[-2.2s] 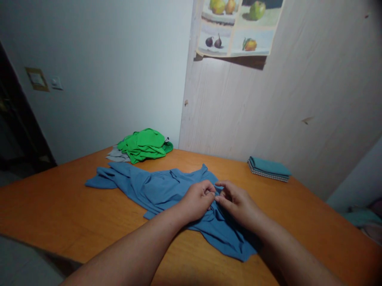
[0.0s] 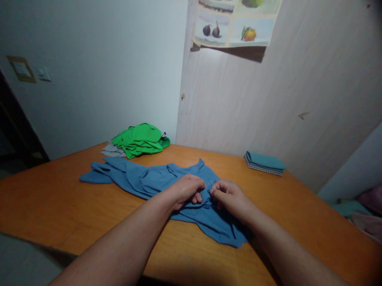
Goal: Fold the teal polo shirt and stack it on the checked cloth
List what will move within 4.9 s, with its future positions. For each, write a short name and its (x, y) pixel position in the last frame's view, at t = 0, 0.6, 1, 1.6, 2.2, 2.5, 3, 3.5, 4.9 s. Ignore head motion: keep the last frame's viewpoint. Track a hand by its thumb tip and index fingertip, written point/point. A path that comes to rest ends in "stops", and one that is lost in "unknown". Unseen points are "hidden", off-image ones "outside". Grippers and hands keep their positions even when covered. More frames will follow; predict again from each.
teal-blue polo shirt: (167, 182) (169, 184) (169, 185) (168, 183) (163, 182) (163, 182) (180, 201) (183, 194) (183, 199)
left hand: (205, 189)/(205, 192) (208, 190)/(209, 190) (208, 189)/(211, 189) (206, 185)/(208, 183) (196, 173)/(196, 172) (197, 178)/(197, 177) (188, 183)/(185, 177) unknown
right hand: (211, 192)/(214, 196) (212, 191)/(216, 194) (212, 189)/(214, 192) (215, 188)/(216, 190) (214, 218)/(215, 218) (219, 198)/(217, 201) (232, 182)/(234, 186) (243, 166)/(240, 168) (226, 187)/(226, 185)

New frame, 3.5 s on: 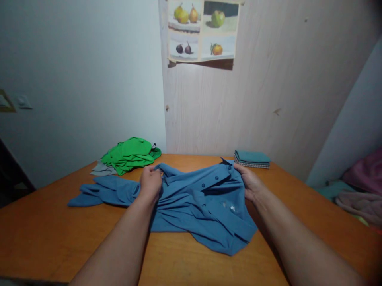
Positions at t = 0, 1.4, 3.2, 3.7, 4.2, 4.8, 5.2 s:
teal-blue polo shirt: (176, 203) (175, 207) (168, 201) stops
right hand: (229, 166)/(226, 168) (214, 188)/(214, 186) (230, 179)/(229, 171) (230, 179)/(230, 170) (231, 179)/(229, 171) (231, 179)/(229, 170) (230, 183)/(227, 176)

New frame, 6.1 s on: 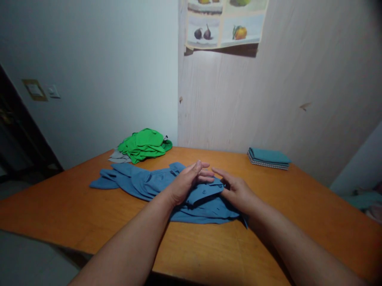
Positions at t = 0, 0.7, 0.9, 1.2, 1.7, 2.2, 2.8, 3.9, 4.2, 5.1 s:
teal-blue polo shirt: (167, 184) (179, 199) (165, 184) stops
left hand: (198, 160)/(207, 165) (197, 169)/(195, 174) (207, 181)/(207, 180) (208, 186)/(209, 187) (207, 185)/(208, 178) (209, 190)/(213, 186) (208, 191)/(210, 190) (209, 194)/(212, 190) (211, 191)/(212, 190) (211, 191)/(212, 188)
right hand: (217, 189)/(212, 175) (229, 174)/(230, 178) (214, 201)/(218, 200) (221, 198)/(216, 199) (217, 190)/(216, 191) (215, 187)/(216, 189) (214, 190)/(216, 192) (216, 194)/(218, 193) stops

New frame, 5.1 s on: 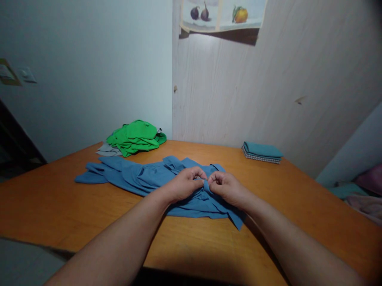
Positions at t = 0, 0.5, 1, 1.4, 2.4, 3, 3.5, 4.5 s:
left hand: (204, 184)/(205, 181) (206, 182)/(203, 179) (204, 190)/(206, 180) (203, 186)/(209, 182) (205, 180)/(205, 181) (206, 182)/(205, 178) (202, 182)/(203, 176) (201, 195)/(204, 191)
right hand: (209, 187)/(211, 187) (208, 184)/(212, 186) (209, 181)/(215, 187) (210, 182)/(212, 187) (209, 179)/(213, 182) (207, 181)/(210, 181) (206, 181)/(208, 181) (220, 175)/(219, 173)

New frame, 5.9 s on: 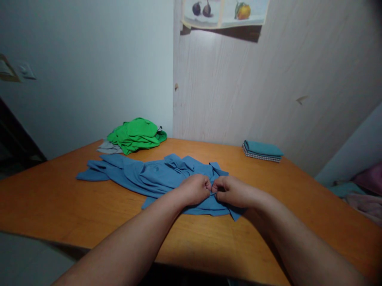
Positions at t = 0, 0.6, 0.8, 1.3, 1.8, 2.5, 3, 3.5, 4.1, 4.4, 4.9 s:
left hand: (207, 192)/(209, 193) (211, 185)/(211, 183) (212, 183)/(211, 183) (208, 185)/(210, 184) (209, 185)/(209, 184) (206, 187)/(207, 180) (207, 184)/(205, 174) (208, 181)/(204, 172) (208, 181)/(205, 175) (208, 182)/(206, 174) (208, 183)/(208, 173)
right hand: (220, 197)/(217, 198) (214, 183)/(218, 185) (214, 183)/(217, 185) (213, 184)/(217, 187) (211, 189)/(215, 187) (210, 193)/(213, 191) (210, 191)/(213, 188) (209, 186)/(213, 186) (208, 188)/(209, 185) (209, 188)/(211, 186) (215, 178)/(217, 181)

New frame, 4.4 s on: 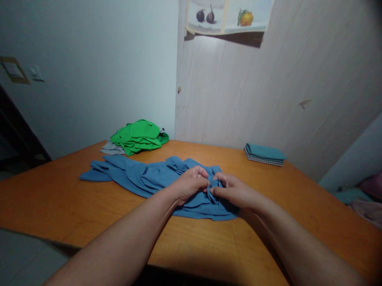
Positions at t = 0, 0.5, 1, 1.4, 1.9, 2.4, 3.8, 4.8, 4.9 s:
left hand: (210, 185)/(207, 177) (210, 186)/(209, 176) (217, 201)/(214, 192) (214, 208)/(211, 199) (207, 199)/(207, 193) (213, 181)/(213, 184) (214, 181)/(210, 180) stops
right hand: (210, 191)/(213, 189) (216, 181)/(219, 184) (227, 178)/(228, 185) (221, 191)/(229, 190) (219, 173)/(223, 179) (216, 174)/(215, 170) (227, 192)/(226, 192) (215, 179)/(216, 180) (215, 178)/(218, 179)

